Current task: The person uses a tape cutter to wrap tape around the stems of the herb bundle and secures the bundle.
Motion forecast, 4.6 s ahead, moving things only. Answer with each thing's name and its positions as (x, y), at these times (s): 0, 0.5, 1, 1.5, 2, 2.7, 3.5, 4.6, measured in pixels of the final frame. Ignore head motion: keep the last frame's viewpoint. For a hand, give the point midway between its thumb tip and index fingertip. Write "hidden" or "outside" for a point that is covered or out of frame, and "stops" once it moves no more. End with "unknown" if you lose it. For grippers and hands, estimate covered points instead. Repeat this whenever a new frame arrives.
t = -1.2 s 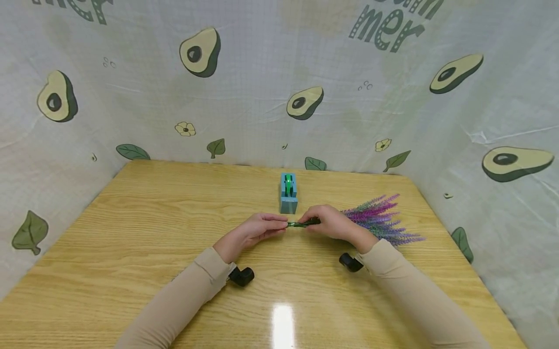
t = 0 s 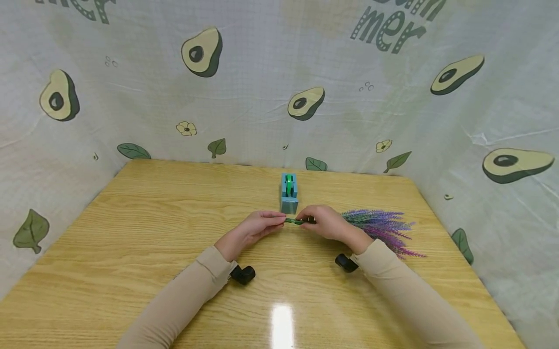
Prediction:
purple lavender bundle: (360, 227) (356, 223) (355, 219) (354, 220) (356, 219) (355, 218) (354, 211) (354, 212)
left hand: (285, 219) (284, 218) (282, 217) (282, 215) (282, 214) (283, 211) (282, 210) (280, 205)
right hand: (300, 226) (303, 223) (301, 221) (303, 223) (302, 219) (302, 217) (300, 215) (301, 211)

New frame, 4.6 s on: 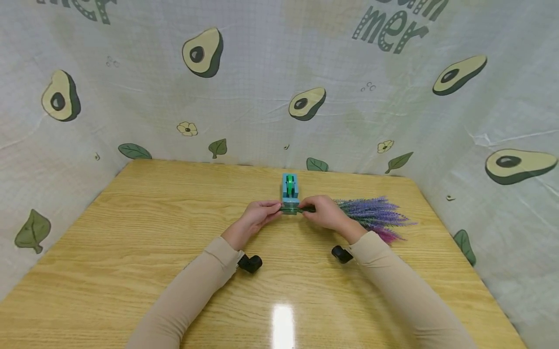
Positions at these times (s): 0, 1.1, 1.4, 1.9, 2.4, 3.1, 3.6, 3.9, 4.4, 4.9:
left hand: (281, 205) (281, 204) (291, 201) (293, 202) (293, 202) (290, 212) (291, 217) (291, 219) (283, 216) (277, 217)
right hand: (301, 212) (304, 213) (305, 213) (305, 212) (304, 214) (305, 220) stops

